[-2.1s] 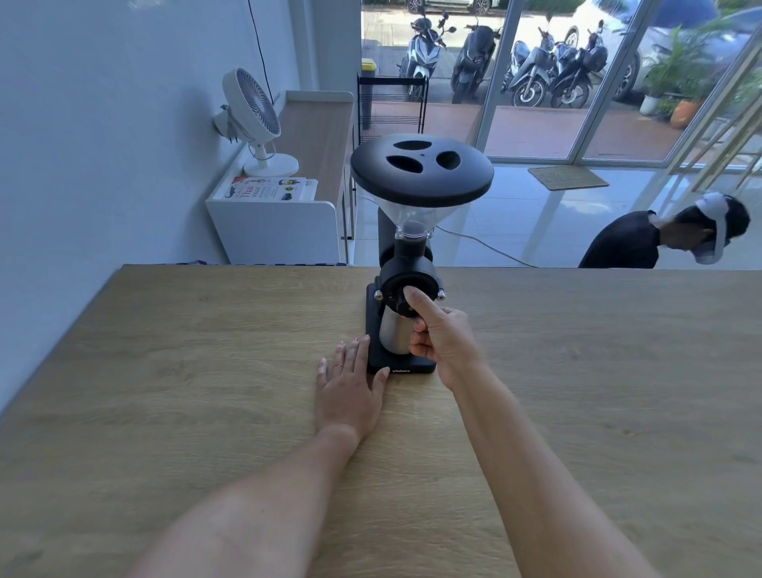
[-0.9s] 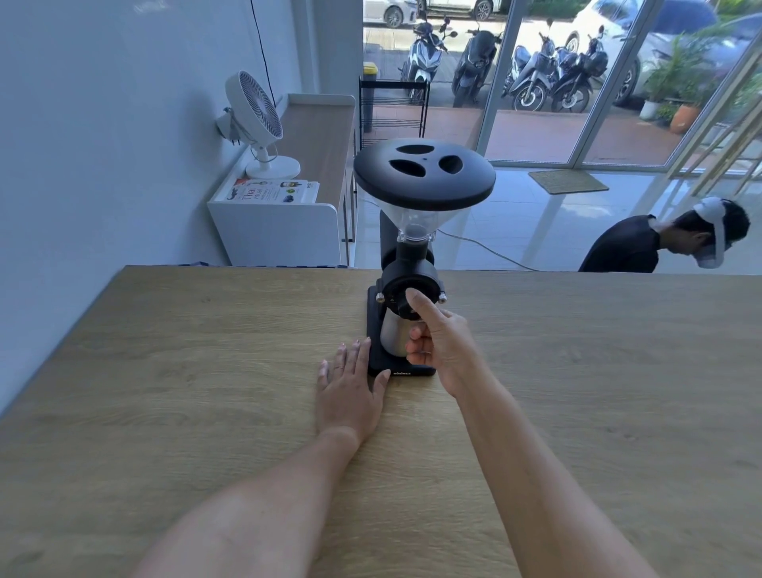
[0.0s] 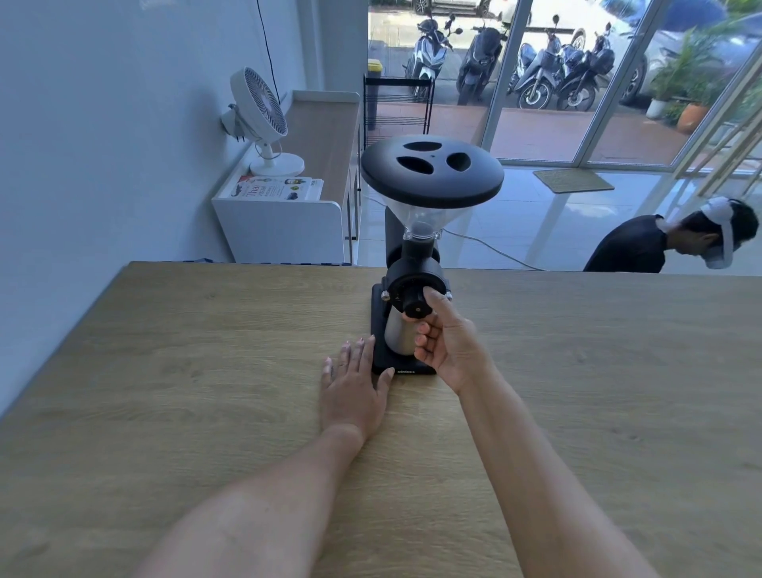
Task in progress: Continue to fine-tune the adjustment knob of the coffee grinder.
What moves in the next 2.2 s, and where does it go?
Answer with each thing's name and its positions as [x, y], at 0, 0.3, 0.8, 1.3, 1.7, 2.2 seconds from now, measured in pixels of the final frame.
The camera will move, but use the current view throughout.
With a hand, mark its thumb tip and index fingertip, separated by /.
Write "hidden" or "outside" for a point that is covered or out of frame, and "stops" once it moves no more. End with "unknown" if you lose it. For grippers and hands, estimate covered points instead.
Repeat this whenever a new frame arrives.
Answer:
right hand: [421, 290]/[403, 314] [422, 290]/[406, 313] [418, 289]/[416, 310] stops

